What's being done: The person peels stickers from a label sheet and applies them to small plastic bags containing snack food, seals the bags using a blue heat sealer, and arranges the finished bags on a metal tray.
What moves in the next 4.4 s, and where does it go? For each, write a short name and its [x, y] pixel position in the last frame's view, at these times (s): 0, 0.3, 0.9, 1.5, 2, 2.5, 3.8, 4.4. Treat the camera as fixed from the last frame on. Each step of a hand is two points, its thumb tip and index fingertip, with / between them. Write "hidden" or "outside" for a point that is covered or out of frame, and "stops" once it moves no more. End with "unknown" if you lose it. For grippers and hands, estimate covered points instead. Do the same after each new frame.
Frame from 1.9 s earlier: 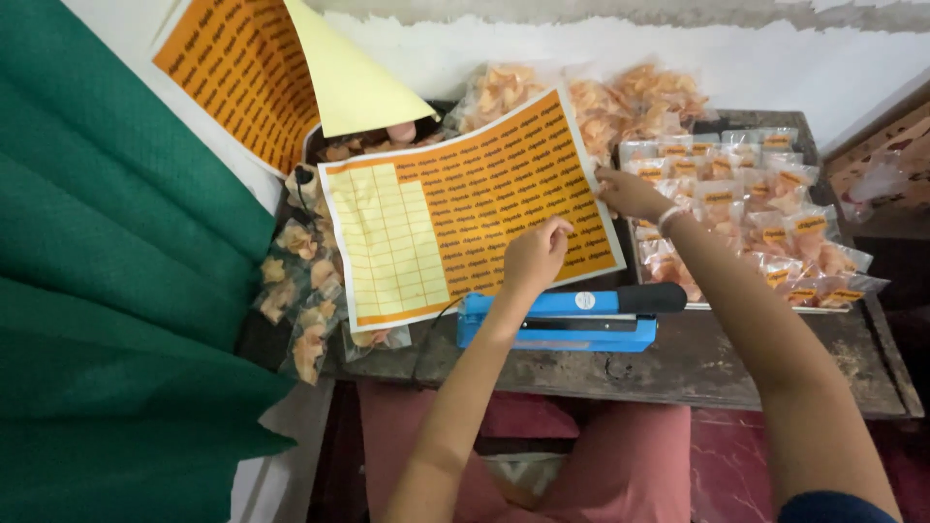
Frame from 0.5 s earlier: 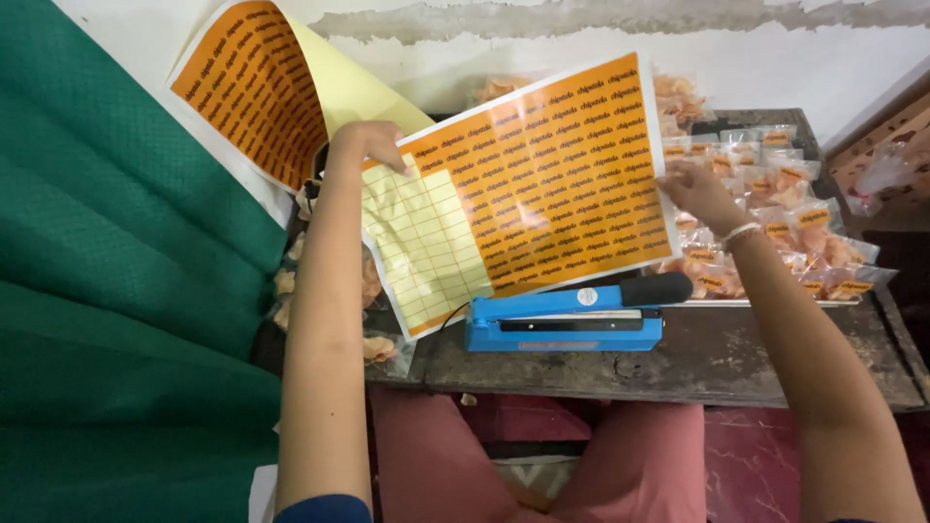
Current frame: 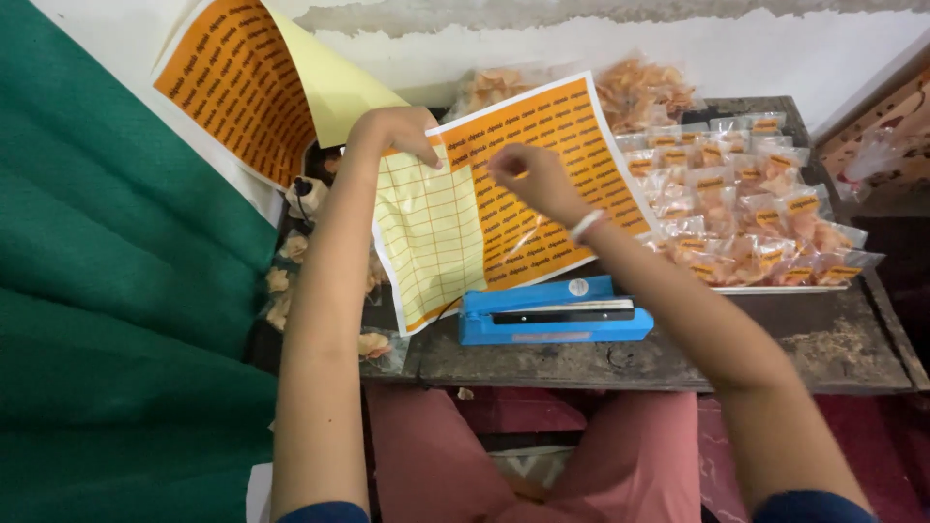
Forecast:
partly used orange label sheet: [504, 203] [506, 201] [491, 208] [494, 193] [499, 183] [488, 177] [425, 204] [421, 224]
small orange sticker: [459, 158] [458, 170] [460, 181] [488, 154] [467, 133] [450, 115] [647, 222] [749, 312]
small orange sticker: hidden hidden hidden [457, 132] [454, 117] hidden hidden [372, 168]
left hand: [444, 170]/[436, 158] [439, 175]/[430, 161] [444, 180]/[439, 167] [429, 150]/[441, 121] [430, 129]/[426, 124] [429, 122]/[410, 101] [462, 156]/[486, 130] [568, 151]/[563, 166]
right hand: [494, 176]/[488, 166] [453, 181]/[460, 172] [454, 182]/[455, 177] [497, 159]/[490, 163] [485, 154]/[477, 139] [460, 132]/[463, 135] [662, 217]/[667, 218] [764, 317]/[769, 312]

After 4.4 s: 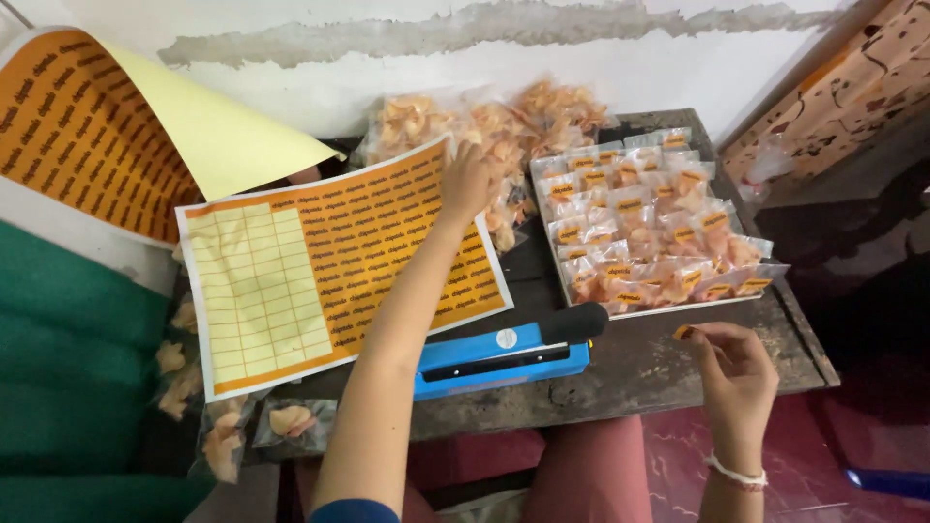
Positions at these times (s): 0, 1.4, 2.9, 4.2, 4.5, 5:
small orange sticker: [683, 333] [512, 232] [516, 248] [463, 251] stops
small clear snack bag: hidden [476, 235] [470, 263] [462, 267] stops
left hand: [496, 173]/[492, 188] [493, 281]/[467, 233] [471, 249]/[472, 236] [444, 248]/[458, 245] [445, 249]/[459, 243] [441, 256]/[462, 248]
right hand: [697, 337]/[702, 332] [522, 226]/[523, 215] [526, 250]/[532, 241] [460, 248]/[470, 235] stops

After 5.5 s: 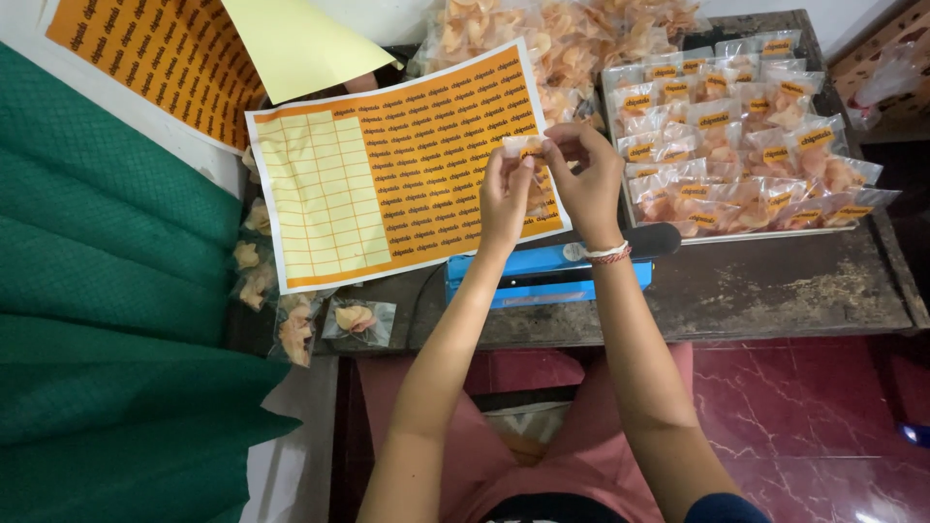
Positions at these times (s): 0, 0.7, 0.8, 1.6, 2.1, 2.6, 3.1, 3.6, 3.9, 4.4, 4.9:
left hand: [529, 158]/[531, 153] [507, 156]/[527, 152] [508, 155]/[528, 154] [507, 155]/[528, 159] [510, 155]/[529, 160] [522, 154]/[529, 153] [517, 157]/[526, 166] [531, 150]/[537, 159] [524, 151]/[534, 159] stops
right hand: [542, 141]/[545, 135] [539, 142]/[544, 135] [533, 148]/[542, 139] [527, 153]/[540, 142] [527, 153]/[541, 142] [561, 130]/[551, 133] [577, 135]/[560, 137] [586, 138]/[579, 123] [536, 150]/[554, 128] [521, 155]/[529, 151] [530, 148]/[526, 155]

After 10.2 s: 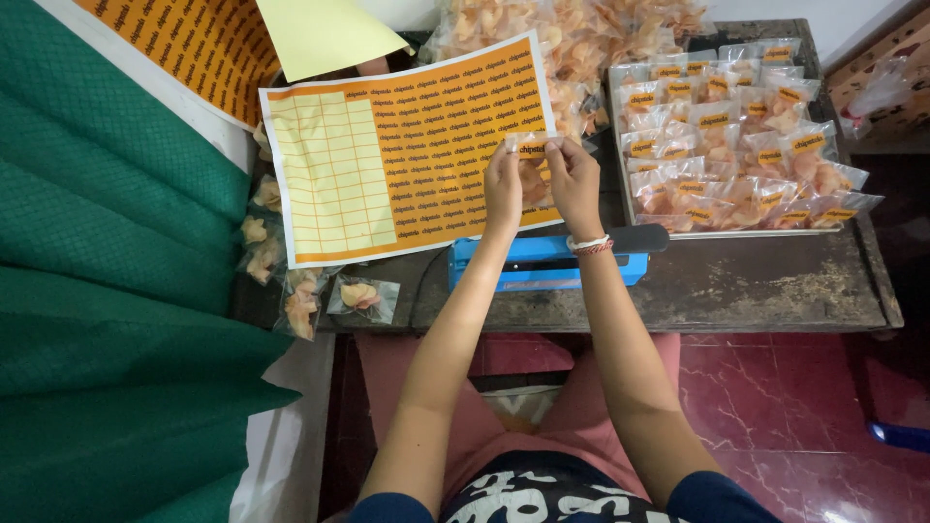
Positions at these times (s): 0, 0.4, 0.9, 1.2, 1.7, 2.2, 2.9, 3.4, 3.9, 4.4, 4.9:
small orange sticker: [532, 148] [532, 148] [529, 149] [532, 146] [534, 143] [533, 141] [725, 41] [712, 32] [690, 37] [671, 70] [669, 85]
small clear snack bag: [532, 170] [532, 170] [529, 173] [534, 170] [535, 167] [536, 166] [711, 66] [702, 53] [684, 59] [671, 82] [669, 92]
left hand: [520, 141]/[520, 132] [524, 144]/[522, 135] [516, 137]/[514, 130] [534, 148]/[528, 134] [531, 150]/[532, 151] [532, 149]/[531, 149] [527, 141]/[523, 128] [527, 136]/[530, 129] stops
right hand: [548, 141]/[534, 148] [545, 143]/[535, 152] [538, 143]/[529, 151] [546, 141]/[535, 152] [543, 147]/[535, 148] [546, 143]/[535, 146] [742, 51]/[725, 56] [727, 41]/[716, 32] [698, 48]/[689, 46] [684, 102]/[692, 99] [685, 83]/[695, 92]

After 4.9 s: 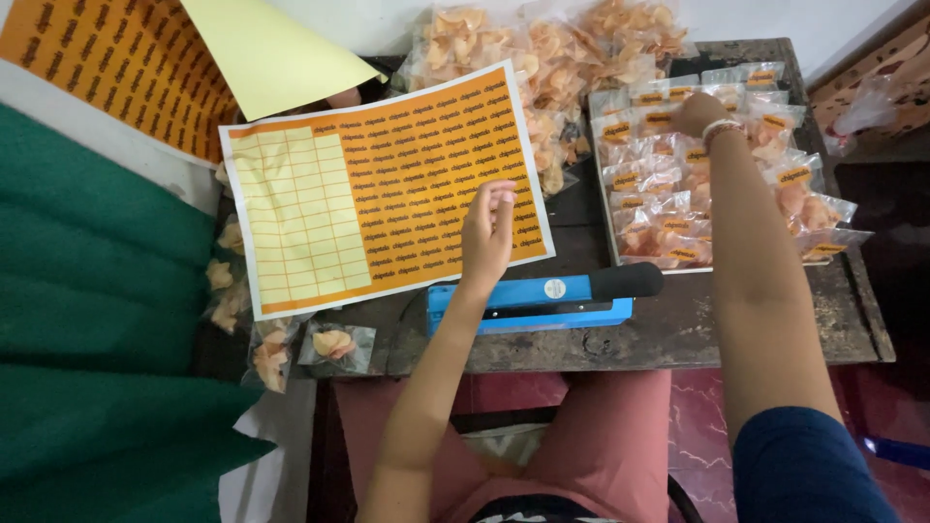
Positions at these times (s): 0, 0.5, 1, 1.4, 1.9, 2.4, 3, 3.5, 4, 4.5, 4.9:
partly used orange label sheet: [388, 198] [388, 198] [388, 198] [388, 198] [398, 198] [403, 189] [423, 200] [419, 206] [415, 205] [416, 206] [405, 184]
small orange sticker: [325, 131] [325, 131] [325, 131] [325, 131] [330, 129] [352, 104] [371, 124] [374, 146] [375, 145] [380, 139] [391, 112]
left hand: [511, 196]/[516, 185] [514, 193]/[518, 184] [516, 194]/[523, 192] [530, 207]/[525, 213] [528, 217]/[522, 222] [479, 193]/[492, 191] [350, 144]/[314, 110] [355, 147]/[337, 119] [359, 143]/[348, 92] [360, 141]/[349, 91] [331, 116]/[329, 93]
right hand: [673, 116]/[684, 126] [637, 62]/[627, 57] [446, 114]/[435, 118] [363, 121]/[361, 125] [341, 124]/[334, 99] [377, 85]/[378, 93] [390, 104]/[382, 90] [351, 154]/[371, 151] [361, 148]/[364, 142] [374, 141]/[375, 140] [400, 117]/[406, 119]

